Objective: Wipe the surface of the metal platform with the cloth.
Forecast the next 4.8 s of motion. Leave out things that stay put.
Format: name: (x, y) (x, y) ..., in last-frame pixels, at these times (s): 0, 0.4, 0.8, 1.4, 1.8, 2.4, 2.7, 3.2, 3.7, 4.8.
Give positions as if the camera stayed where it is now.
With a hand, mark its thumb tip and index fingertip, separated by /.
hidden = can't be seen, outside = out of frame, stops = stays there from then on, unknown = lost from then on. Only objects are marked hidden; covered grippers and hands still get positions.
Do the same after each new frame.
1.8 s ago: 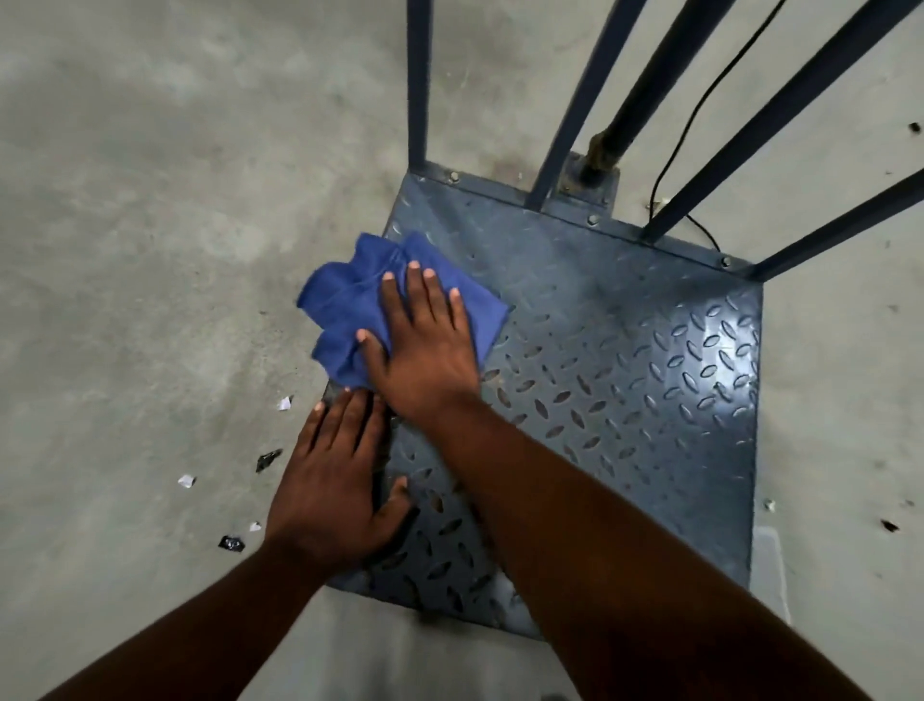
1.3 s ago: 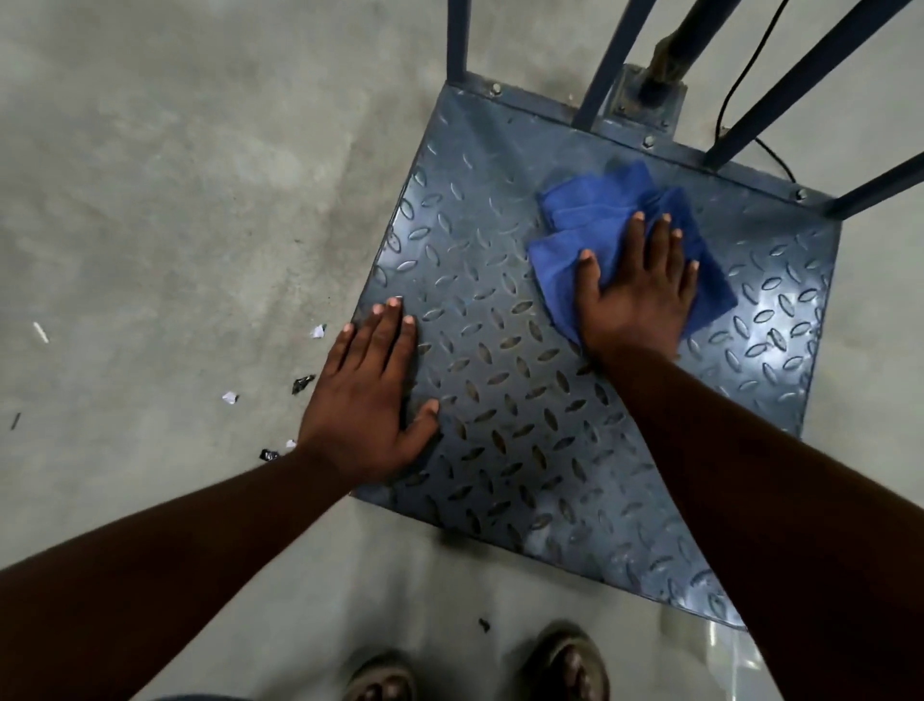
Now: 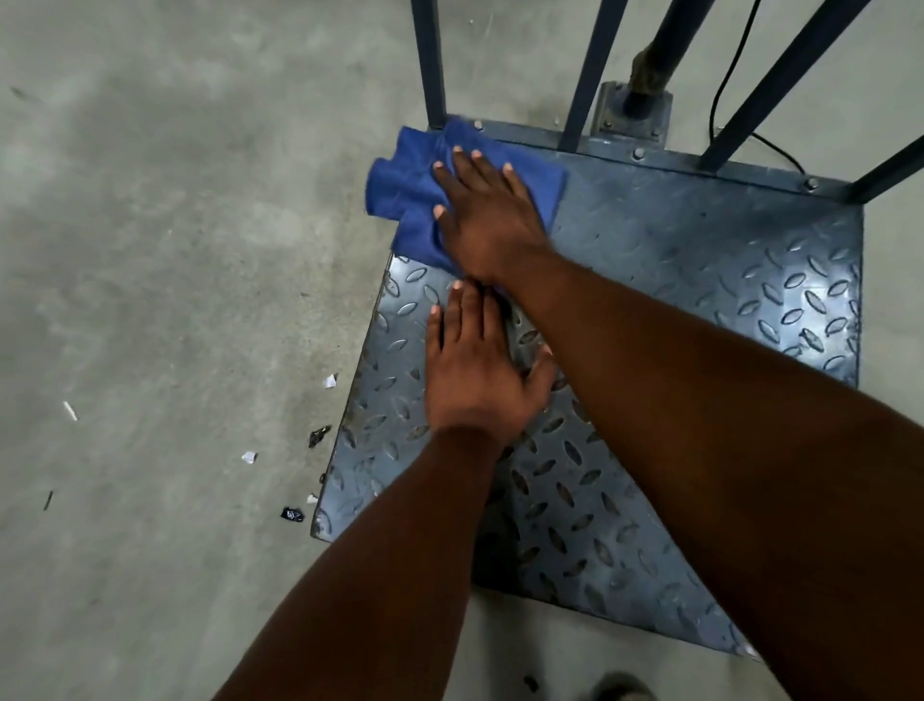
blue cloth: (459, 192) (687, 226) (782, 244) (456, 195) (393, 305) (697, 230) (797, 247) (803, 376) (801, 390) (796, 594)
left hand: (539, 343)/(478, 286) (543, 338)/(477, 278) (545, 336)/(478, 274) (540, 343)/(478, 285) (539, 354)/(499, 330) (543, 342)/(478, 280) stops
right hand: (441, 211)/(442, 161) (665, 223)/(704, 188) (745, 226)/(813, 213) (438, 210)/(432, 170) (380, 331)/(370, 327) (679, 231)/(696, 192) (790, 245)/(830, 212) (801, 378)/(860, 336) (801, 389)/(855, 341) (786, 603)/(841, 539)

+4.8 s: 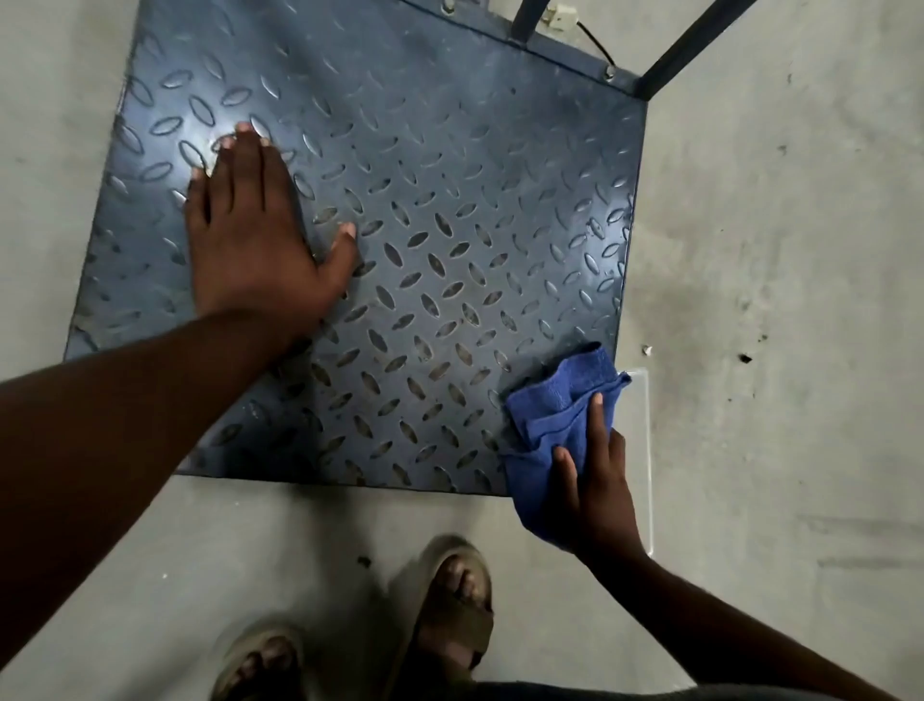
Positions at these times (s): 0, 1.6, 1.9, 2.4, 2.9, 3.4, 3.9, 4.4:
blue cloth: (563, 441) hidden (294, 424) (547, 255) (604, 134) (442, 70) (278, 39) (514, 106)
left hand: (345, 217)/(254, 131) (340, 217)/(252, 133) (341, 219)/(253, 133) (360, 234)/(269, 137) (333, 323)/(278, 214) (331, 322)/(280, 219) (323, 323)/(277, 226) (324, 320)/(277, 221)

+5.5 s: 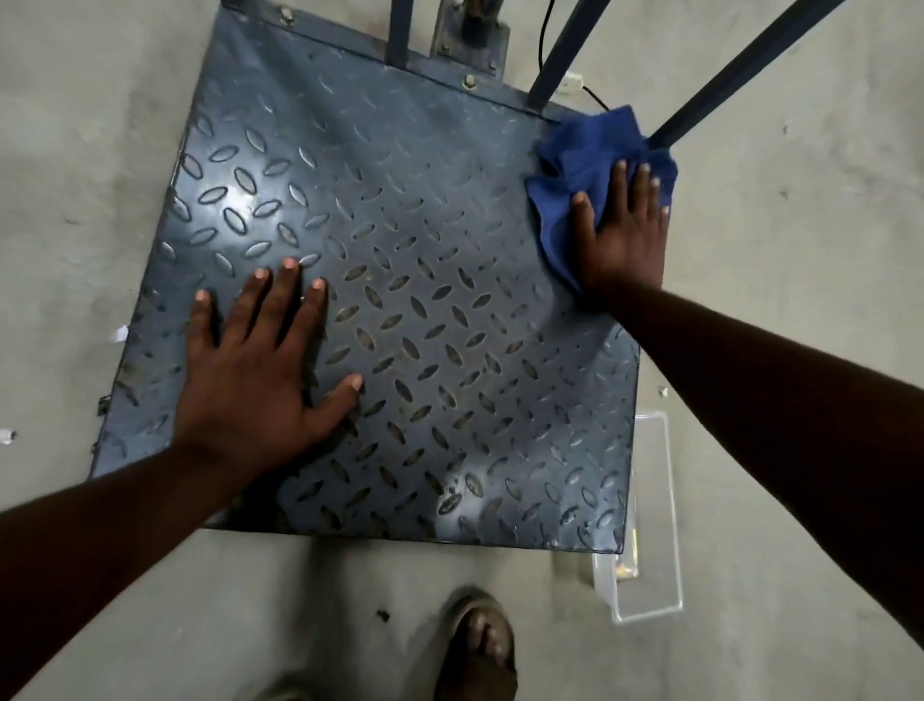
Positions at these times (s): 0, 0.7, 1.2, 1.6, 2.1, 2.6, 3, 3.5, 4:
blue cloth: (599, 191) (456, 194) (417, 166) (346, 123) (211, 221) (386, 263) (361, 264) (205, 313) (183, 311)
left hand: (354, 373)/(309, 279) (352, 373)/(310, 279) (352, 374)/(307, 281) (352, 373)/(308, 276) (349, 373)/(312, 301) (331, 361)/(301, 289) (398, 277)/(402, 217) (289, 365)/(255, 278) (238, 308)/(146, 245)
right hand: (580, 196)/(624, 168) (418, 200)/(468, 159) (367, 158)/(411, 120) (306, 121)/(328, 75) (195, 224)/(188, 188) (380, 337)/(398, 285) (374, 349)/(402, 280) (374, 333)/(422, 276) (367, 336)/(422, 278)

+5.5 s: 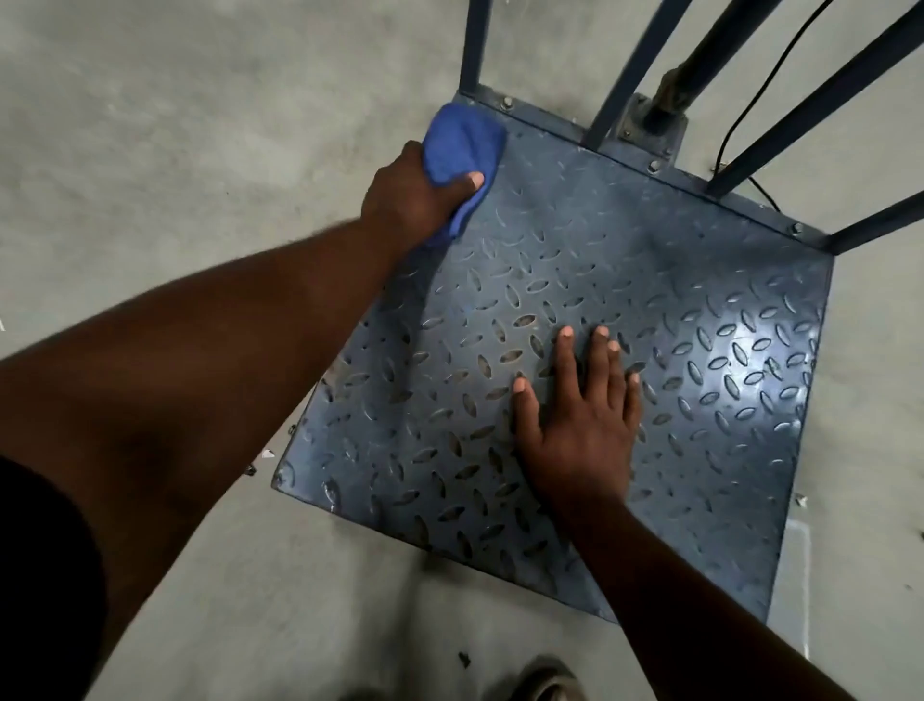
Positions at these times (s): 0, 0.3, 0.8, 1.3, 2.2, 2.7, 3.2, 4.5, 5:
blue cloth: (458, 166) (402, 275) (470, 126) (376, 299) (311, 399) (315, 505) (418, 516) (550, 544) (689, 593)
left hand: (482, 176)/(436, 164) (426, 281)/(388, 277) (482, 139)/(480, 135) (400, 298)/(402, 299) (324, 370)/(309, 430) (314, 482)/(337, 474) (380, 475)/(417, 562) (448, 434)/(454, 359) (591, 451)/(569, 358)
right hand: (528, 379)/(577, 327) (528, 379)/(577, 328) (528, 381)/(577, 329) (530, 379)/(579, 329) (532, 380)/(583, 329) (531, 380)/(583, 331) (488, 402)/(518, 345) (551, 577)/(526, 528) (690, 635)/(728, 580)

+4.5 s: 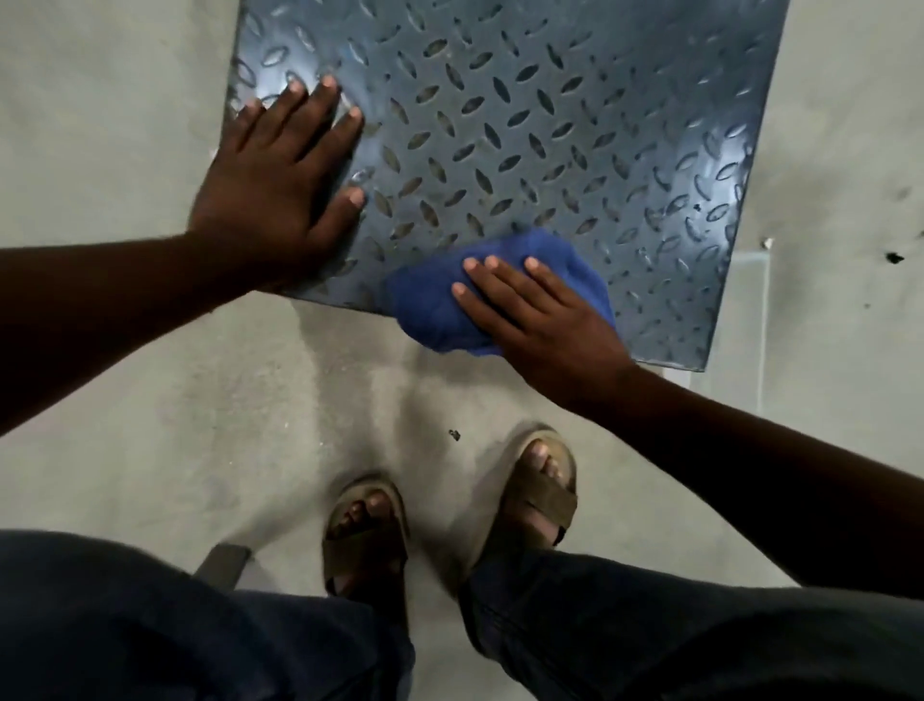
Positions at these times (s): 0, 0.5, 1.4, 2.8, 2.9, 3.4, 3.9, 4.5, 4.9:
blue cloth: (498, 293) (642, 320) (682, 305) (736, 6) (735, 74) (641, 126) (703, 29) outside outside
left hand: (363, 186)/(351, 98) (521, 180)/(486, 81) (547, 172)/(495, 73) (544, 172)/(495, 76) (546, 171)/(498, 73) (542, 174)/(496, 77) (547, 171)/(495, 72) (549, 179)/(496, 79) (532, 115)/outside
right hand: (507, 328)/(469, 278) (645, 361)/(675, 293) (702, 257)/(690, 266) outside (697, 66)/(716, 14) (599, 136)/(611, 56) outside outside outside

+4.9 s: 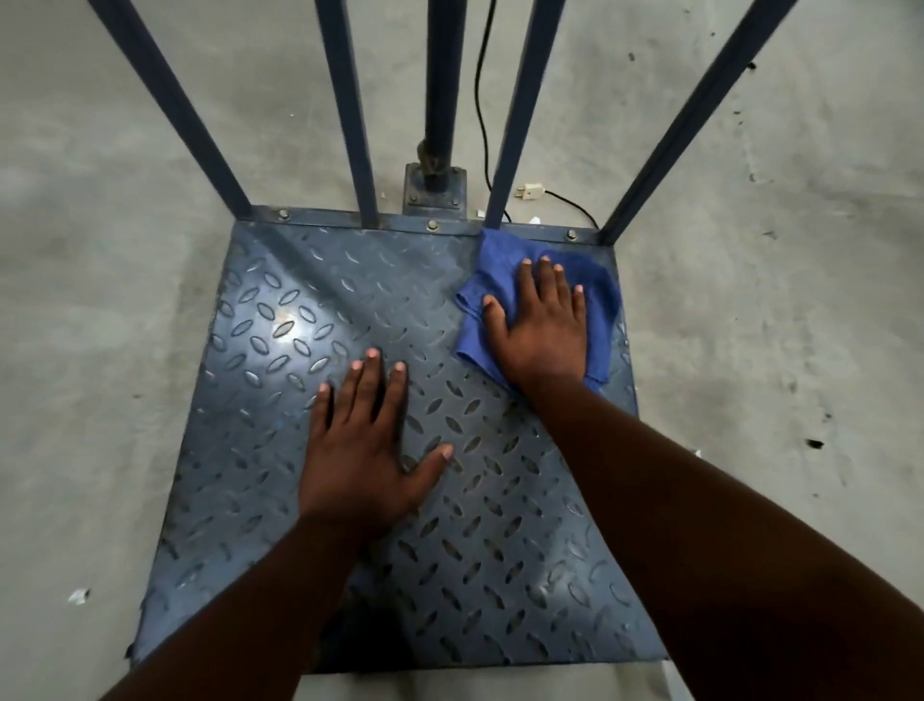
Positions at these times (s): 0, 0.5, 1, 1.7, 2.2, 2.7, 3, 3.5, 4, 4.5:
blue cloth: (537, 311) (565, 291) (460, 287) (524, 350) (523, 351) (358, 306) (421, 279) (352, 327) (571, 294) (557, 301)
left hand: (445, 443)/(394, 361) (447, 443)/(396, 361) (445, 443)/(393, 364) (448, 445)/(388, 358) (380, 453)/(308, 360) (374, 455)/(305, 366) (372, 453)/(300, 360) (375, 454)/(312, 382) (376, 451)/(308, 358) (379, 452)/(312, 361)
right hand: (494, 297)/(531, 262) (502, 280)/(511, 271) (418, 282)/(443, 240) (472, 348)/(513, 306) (474, 341)/(516, 300) (323, 314)/(320, 274) (379, 273)/(404, 236) (323, 353)/(309, 312) (523, 276)/(564, 249) (507, 295)/(545, 261)

